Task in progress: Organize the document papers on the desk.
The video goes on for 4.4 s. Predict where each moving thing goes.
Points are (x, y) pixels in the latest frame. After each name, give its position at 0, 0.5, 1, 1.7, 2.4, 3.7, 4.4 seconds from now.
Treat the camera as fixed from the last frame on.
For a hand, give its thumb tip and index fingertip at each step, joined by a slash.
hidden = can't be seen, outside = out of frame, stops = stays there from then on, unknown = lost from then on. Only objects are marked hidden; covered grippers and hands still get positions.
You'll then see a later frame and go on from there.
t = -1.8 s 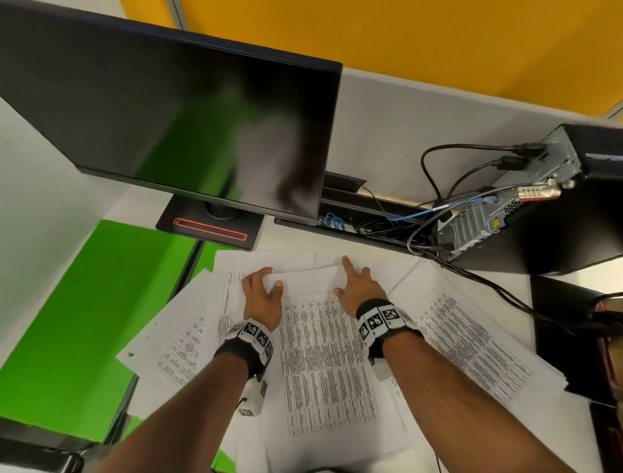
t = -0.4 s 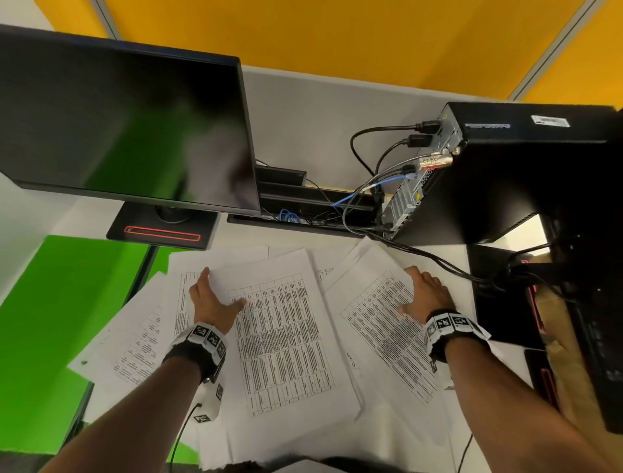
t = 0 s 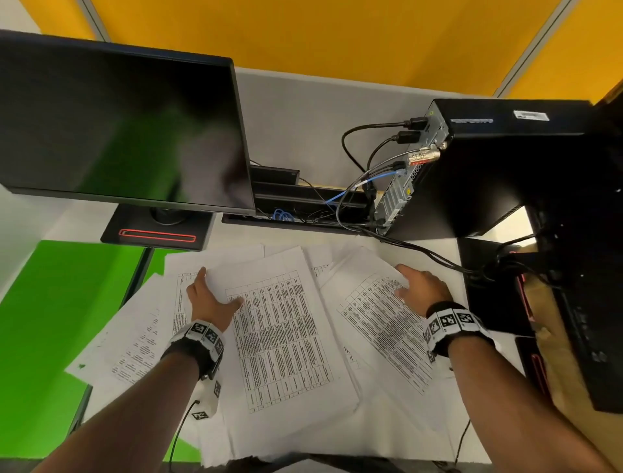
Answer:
thick stack of printed table sheets: (279, 341) (280, 344) (237, 364) hidden hidden hidden hidden
bunch of printed table sheets: (389, 330) (368, 229) (291, 325) (275, 332) (272, 336) (276, 336) (268, 341)
bunch of printed table sheets: hidden (369, 313) (369, 313) (369, 313) (369, 313) (341, 292) (372, 329)
left hand: (242, 300)/(204, 271) (228, 291)/(198, 271) (222, 295)/(197, 275) (226, 261)/(214, 247) (235, 270)/(231, 264) (234, 279)/(205, 261) (224, 293)/(212, 280)
right hand: (398, 288)/(393, 272) (401, 210)/(400, 191) (315, 288)/(321, 277) (285, 255)/(290, 228) (286, 292)/(311, 264) (346, 262)/(345, 247) (390, 297)/(393, 290)

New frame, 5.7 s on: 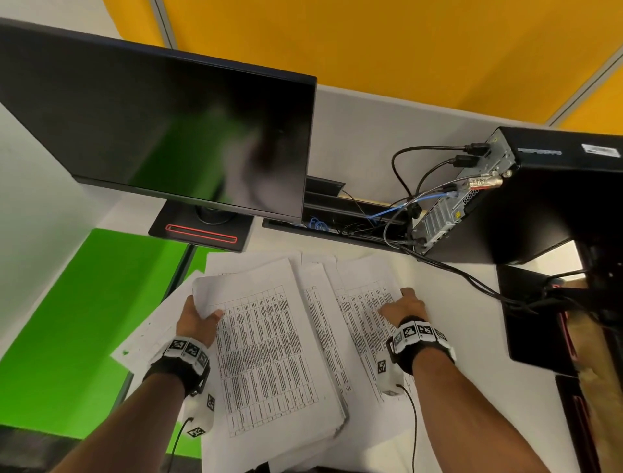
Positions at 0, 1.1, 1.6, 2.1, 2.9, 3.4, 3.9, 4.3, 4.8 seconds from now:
bunch of printed table sheets: (265, 359) (266, 359) (222, 353) hidden hidden hidden hidden hidden hidden
bunch of printed table sheets: (370, 336) (372, 321) (280, 306) (231, 357) (225, 325) (238, 336) (327, 359) (415, 353) (406, 346)
left hand: (220, 311)/(201, 298) (220, 312)/(202, 298) (217, 300)/(212, 303) (202, 295)/(200, 299) (214, 281)/(208, 276) (236, 316)/(225, 296) (302, 304)/(297, 283) (265, 327)/(218, 325) (280, 322)/(245, 323)
right hand: (385, 311)/(403, 297) (393, 274)/(390, 255) (346, 252)/(346, 224) (289, 318)/(315, 287) (274, 282)/(286, 254) (278, 306)/(305, 291) (366, 335)/(369, 309) (434, 334)/(438, 315) (420, 329)/(429, 318)

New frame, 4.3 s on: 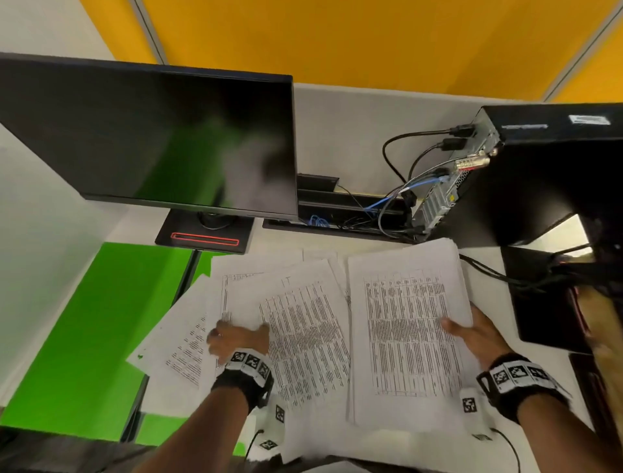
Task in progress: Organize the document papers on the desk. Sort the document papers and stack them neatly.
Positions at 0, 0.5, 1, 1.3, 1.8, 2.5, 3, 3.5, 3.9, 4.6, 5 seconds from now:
bunch of printed table sheets: (409, 334) (399, 333) (398, 333) (397, 333) (427, 333) hidden hidden hidden hidden hidden hidden
printed papers marked IT: (304, 339) (307, 339) (306, 336) (266, 313) (358, 327) (397, 328) (396, 335) (395, 337) (401, 336) (399, 335) (396, 337)
left hand: (270, 323)/(225, 325) (284, 318)/(251, 322) (273, 313)/(262, 298) (233, 289)/(222, 276) (327, 297)/(310, 280) (378, 308)/(344, 277) (369, 306)/(355, 280) (332, 275)/(334, 275) (344, 274)/(356, 270) (366, 269)/(361, 249) (366, 269)/(339, 244)
right hand: (436, 318)/(440, 300) (425, 316)/(434, 304) (425, 317)/(434, 307) (424, 318)/(433, 307) (430, 311)/(452, 293) (439, 304)/(451, 292) (428, 315)/(435, 309) (428, 318)/(435, 308) (432, 320)/(435, 306) (431, 318)/(432, 304) (426, 317)/(427, 306)

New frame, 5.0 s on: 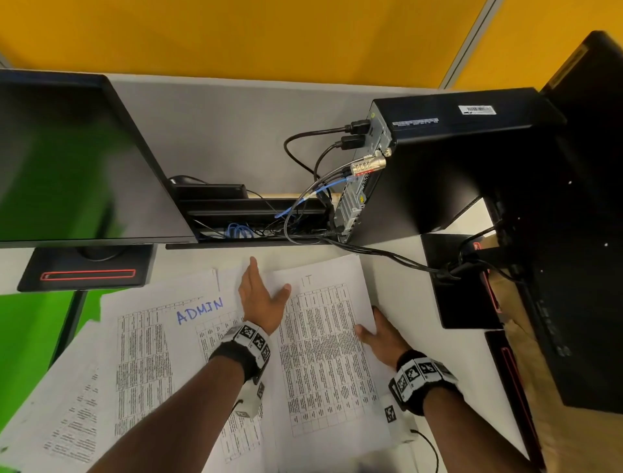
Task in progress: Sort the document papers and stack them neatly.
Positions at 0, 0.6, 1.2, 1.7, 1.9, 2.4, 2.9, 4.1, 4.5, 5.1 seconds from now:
printed papers marked IT: (323, 353) (322, 351) (323, 349) (321, 349) (320, 349) (320, 348) (320, 349) (339, 342) (354, 326) hidden
printed papers marked ADMIN: (237, 429) (237, 429) (193, 415) (148, 461) (118, 428) (129, 410) (130, 414) outside (282, 406) (325, 417)
left hand: (285, 283)/(254, 259) (290, 287)/(282, 270) (209, 338)/(163, 348) (200, 345)/(183, 348) (134, 342)/(111, 348) (163, 355)/(100, 358) (177, 339)/(153, 335) (212, 336)/(197, 315) (267, 351)/(231, 315) (272, 323)/(240, 288)
right hand: (352, 325)/(354, 311) (349, 313)/(363, 283) (351, 318)/(363, 300) (345, 319)/(359, 299) (346, 319)/(359, 299) (345, 318)/(358, 300) (344, 318)/(357, 300) (343, 318)/(357, 299) (349, 313)/(364, 286) (346, 331)/(360, 287)

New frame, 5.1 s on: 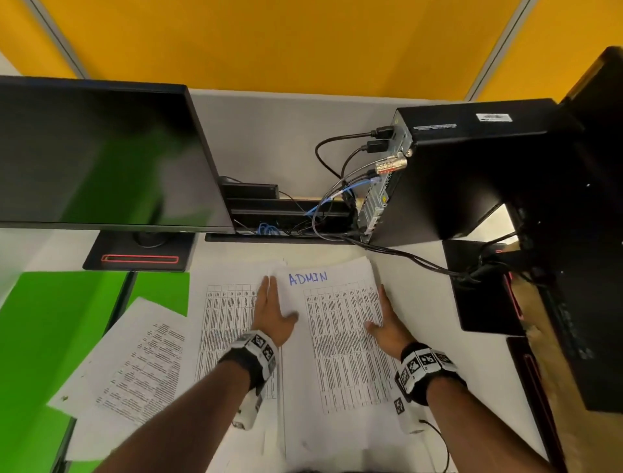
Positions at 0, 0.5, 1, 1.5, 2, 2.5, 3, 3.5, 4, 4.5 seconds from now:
printed papers marked ADMIN: (346, 346) (350, 353) (341, 354) (343, 361) (337, 353) (336, 351) (334, 349) (327, 332) stops
printed table sheet: (224, 332) (224, 332) (224, 332) (224, 332) (238, 340) (240, 339) (240, 339) (163, 383) (167, 383) (171, 371)
hole-punched printed sheets: (134, 371) (134, 371) (134, 371) (134, 371) (134, 371) (134, 371) (134, 371) (65, 408) (73, 403) (102, 360)
left hand: (296, 311)/(269, 277) (306, 279)/(298, 267) (300, 305)/(276, 287) (305, 326)/(284, 299) (227, 319)/(185, 321) (226, 310)/(191, 314) (216, 310)/(201, 313) (135, 413)/(120, 407) (140, 408)/(133, 387) (138, 375)/(124, 384)
right hand: (365, 323)/(380, 283) (368, 318)/(379, 289) (373, 323)/(373, 296) (361, 326)/(385, 301) (356, 319)/(371, 308) (354, 318)/(370, 308) (352, 317)/(369, 306) (338, 301)/(358, 289) stops

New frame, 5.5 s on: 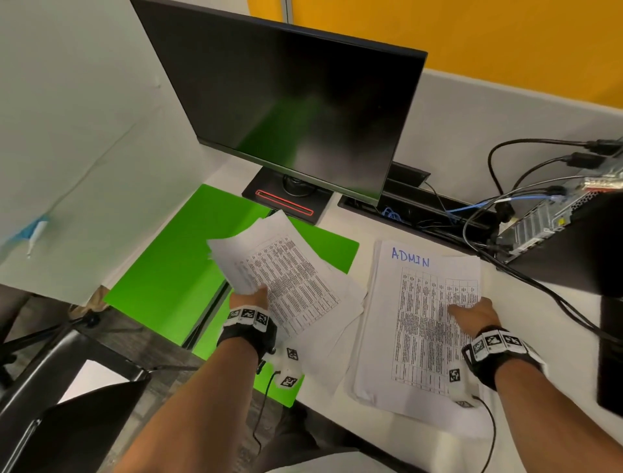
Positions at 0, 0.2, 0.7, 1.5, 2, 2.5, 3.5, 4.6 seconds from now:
printed papers marked ADMIN: (425, 334) (426, 331) (425, 335) (458, 340) hidden hidden hidden hidden
printed table sheet: (290, 288) (284, 271) (357, 254) (394, 299) (423, 307) (426, 322) (422, 334) (421, 331)
hole-punched printed sheets: (216, 258) (220, 235) (306, 179) hidden hidden hidden hidden hidden
left hand: (263, 293)/(248, 299) (256, 268)/(244, 266) (328, 226)/(329, 214) (369, 278)/(361, 261) (405, 280)/(377, 244) (405, 241)/(399, 229) (472, 275)/(461, 256) (400, 265)/(372, 245)
right hand: (450, 308)/(480, 306) (451, 308)/(481, 305) (450, 308)/(474, 305) (454, 311)/(470, 301) (448, 311)/(487, 284) (451, 311)/(480, 287) (458, 300)/(488, 282) (456, 296)/(483, 283)

